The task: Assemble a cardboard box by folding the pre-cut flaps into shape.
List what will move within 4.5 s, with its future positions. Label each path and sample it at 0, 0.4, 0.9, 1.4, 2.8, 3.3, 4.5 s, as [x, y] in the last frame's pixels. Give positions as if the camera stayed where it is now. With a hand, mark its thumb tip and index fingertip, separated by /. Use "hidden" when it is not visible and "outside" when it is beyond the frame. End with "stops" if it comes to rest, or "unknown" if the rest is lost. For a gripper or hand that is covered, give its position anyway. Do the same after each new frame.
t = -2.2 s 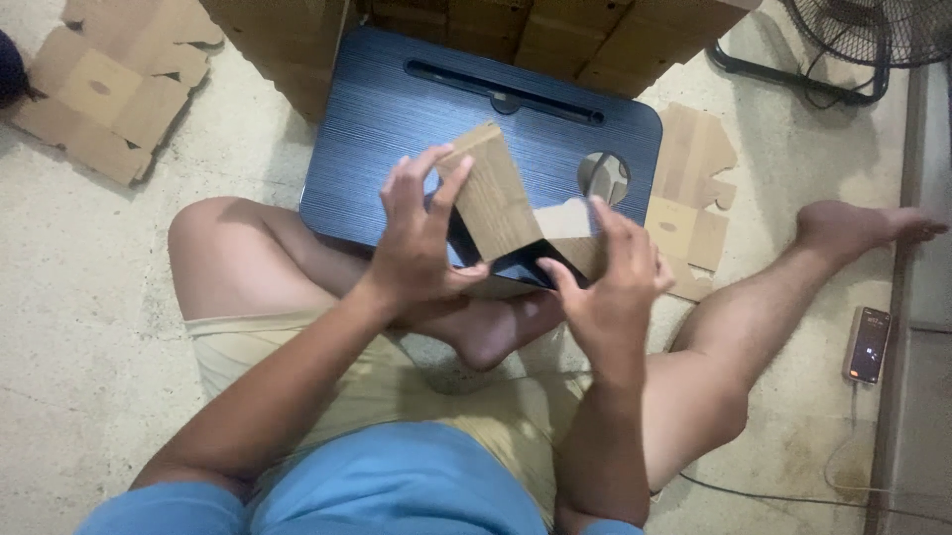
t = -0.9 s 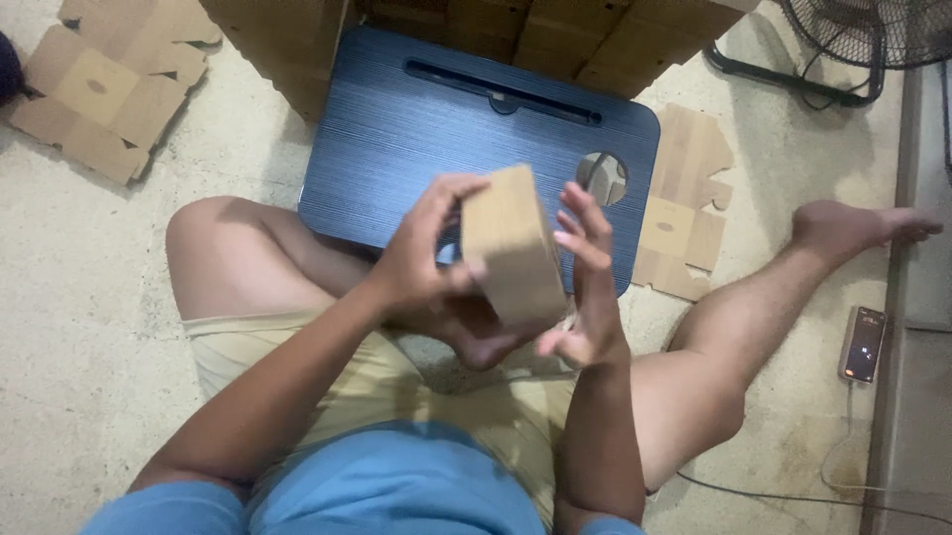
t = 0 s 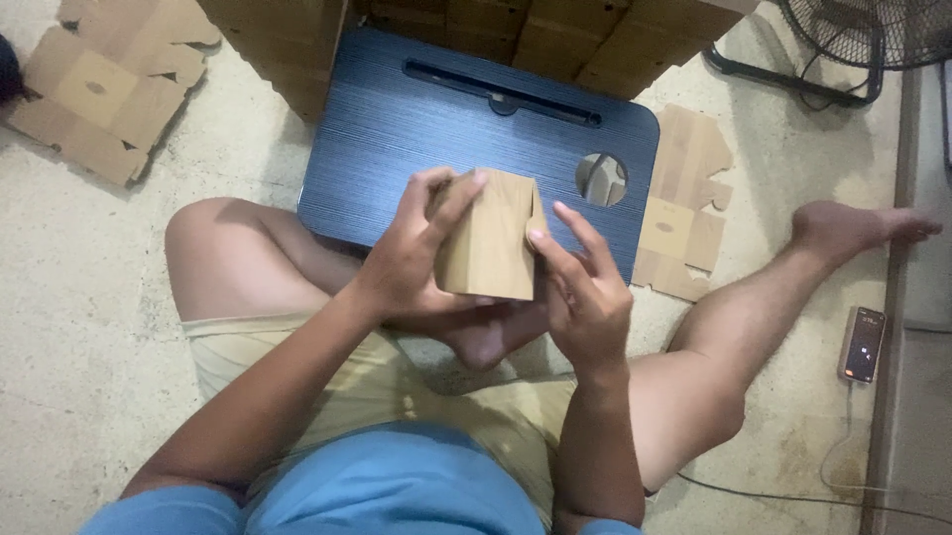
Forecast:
small wood-patterned cardboard box: [488, 238] [503, 248] [509, 265] [501, 271] [207, 129] [267, 169] [307, 153]
left hand: [497, 309]/[486, 177] [501, 324]/[488, 192] [509, 343]/[497, 213] [503, 347]/[502, 240] [157, 268]/[132, 209] [165, 228]/[193, 197] [248, 222]/[257, 228]
right hand: [542, 257]/[528, 235] [536, 272]/[514, 249] [620, 303]/[558, 197] [586, 303]/[548, 201] [236, 186]/[214, 97] [269, 171]/[274, 146] [349, 158]/[325, 138]

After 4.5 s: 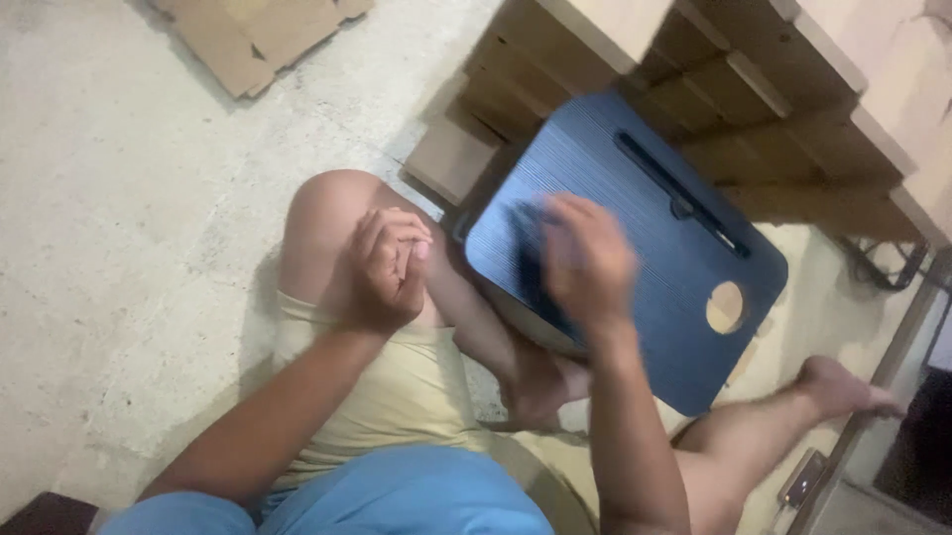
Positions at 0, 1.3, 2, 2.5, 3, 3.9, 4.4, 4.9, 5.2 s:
die-cut cardboard blank, white inside: hidden [743, 327] outside [707, 328] [692, 329] [709, 347] [714, 335] [736, 361] [728, 353]
left hand: [425, 244]/[424, 248] [640, 294]/[639, 291] [655, 317]/[645, 315] [615, 346]/[646, 306] [613, 332]/[625, 298] [616, 332]/[624, 297] [615, 329]/[630, 295] [661, 347]/[686, 289] [668, 356]/[688, 297]
right hand: [558, 226]/[552, 204] [741, 365]/[746, 374] [845, 441]/[922, 464] [596, 397]/[603, 393] [508, 383]/[527, 344] [506, 357]/[510, 348] [493, 373]/[505, 359] [681, 367]/[736, 367] [663, 359]/[721, 358]

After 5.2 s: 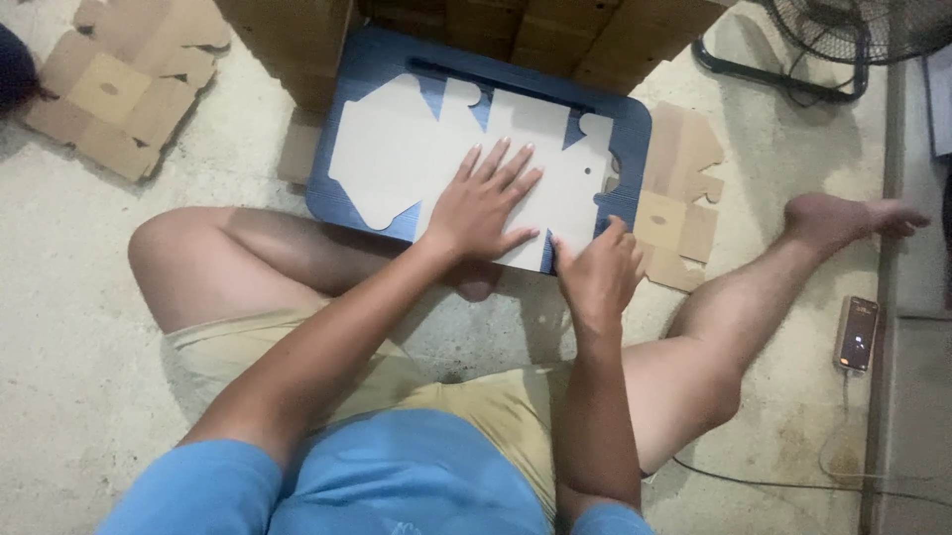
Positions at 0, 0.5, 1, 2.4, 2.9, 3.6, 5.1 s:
die-cut cardboard blank, white inside: [476, 169] [447, 172] [441, 168] [457, 216] [457, 216] [455, 156] [467, 178]
blue lap desk: [479, 155] [479, 155] [479, 155] [488, 172] [473, 203] [472, 193] [468, 186]
left hand: [541, 233]/[541, 174] [528, 223]/[539, 167] [522, 197]/[533, 170] [361, 150]/[308, 131] [347, 196]/[329, 192] [526, 254]/[523, 181] [483, 244]/[497, 205]
right hand: [557, 244]/[613, 220] [516, 227]/[544, 191] [497, 232]/[517, 208] [612, 216]/[635, 195] [607, 256]/[632, 231] [598, 254]/[635, 218] [627, 266]/[624, 250]

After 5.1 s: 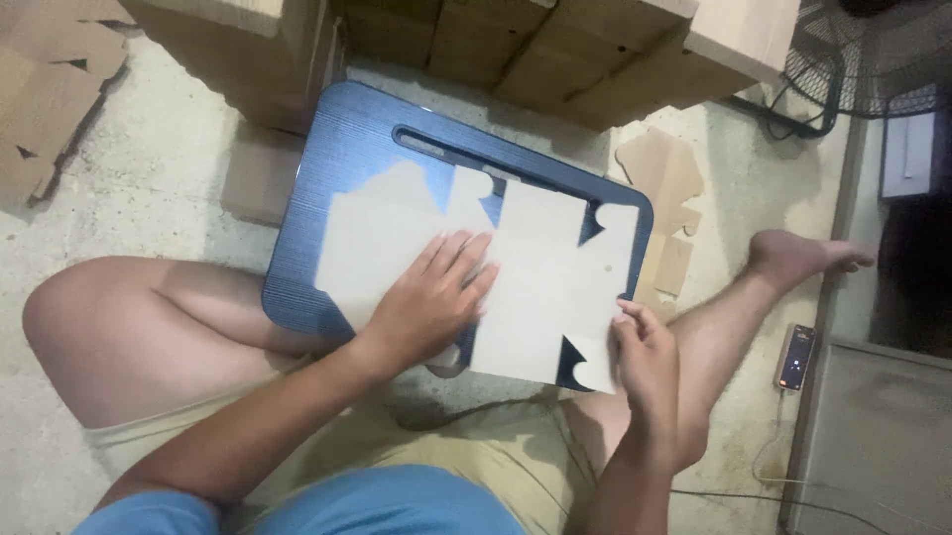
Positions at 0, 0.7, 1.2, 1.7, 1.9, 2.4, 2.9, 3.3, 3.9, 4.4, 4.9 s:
die-cut cardboard blank, white inside: [483, 279] [491, 271] [483, 260] [483, 267] [478, 267] [478, 278] [477, 299] [483, 284] [495, 289] [523, 278] [531, 281]
left hand: [479, 310]/[497, 268] [418, 204]/[420, 158] [497, 299]/[507, 237] [495, 295]/[506, 233] [497, 299]/[502, 232] [496, 310]/[454, 240] [542, 340]/[537, 257] [496, 313]/[494, 266] [417, 219]/[396, 189] [504, 307]/[505, 249] [501, 318]/[459, 228]
right hand: [621, 323]/[617, 305] [484, 336]/[496, 286] [475, 344]/[513, 283] [481, 312]/[523, 255] [478, 361]/[522, 302] [483, 333]/[542, 280] [560, 318]/[549, 265] [564, 302]/[609, 271] [556, 301]/[535, 275] [530, 301]/[536, 255] [507, 308]/[515, 262]

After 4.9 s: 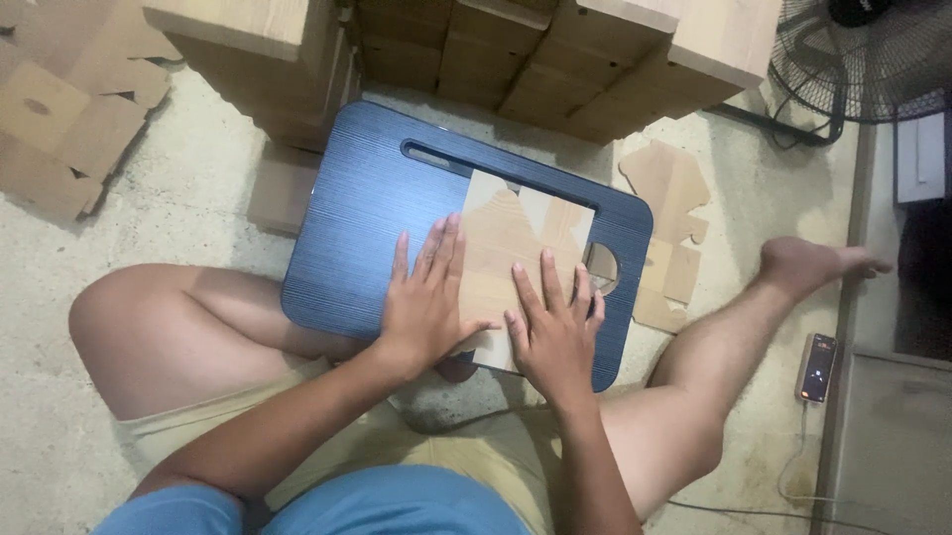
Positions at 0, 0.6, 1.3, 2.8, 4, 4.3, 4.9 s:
die-cut cardboard blank, white inside: [518, 273] [515, 280] [487, 273] [444, 274] stops
left hand: [502, 322]/[462, 236] [556, 458]/[552, 445] [506, 352]/[483, 279] [514, 369]/[542, 332] [509, 337]/[531, 309] [465, 323]/[490, 292] [476, 324]/[485, 235]
right hand: [508, 312]/[515, 268] [553, 338]/[591, 279] [582, 342]/[577, 305] [575, 282]/[621, 240] [533, 269]/[556, 212] [511, 276]/[534, 197] [491, 301]/[491, 249]

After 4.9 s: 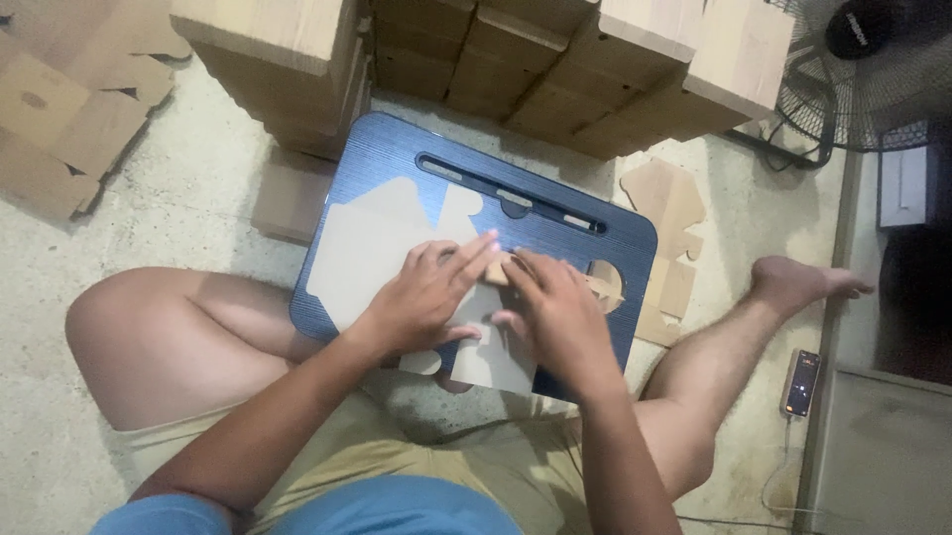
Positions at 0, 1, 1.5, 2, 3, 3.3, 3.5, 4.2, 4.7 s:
die-cut cardboard blank, white inside: [458, 282] [457, 279] [459, 280] [461, 278] [472, 294] [473, 297] [479, 294] stops
left hand: [484, 337]/[497, 250] [476, 307]/[489, 273] [480, 319]/[489, 269] [445, 303]/[466, 269] [451, 310]/[469, 250] [449, 308]/[460, 255] [446, 300]/[461, 253] [448, 308]/[464, 251] [401, 279]/[408, 263]
right hand: [501, 315]/[503, 264] [512, 359]/[502, 327] [505, 336]/[520, 273] [521, 364]/[530, 286] [455, 312]/[470, 263] [439, 331]/[474, 274] [429, 391]/[444, 307] [483, 323]/[485, 280] [464, 324]/[475, 252]

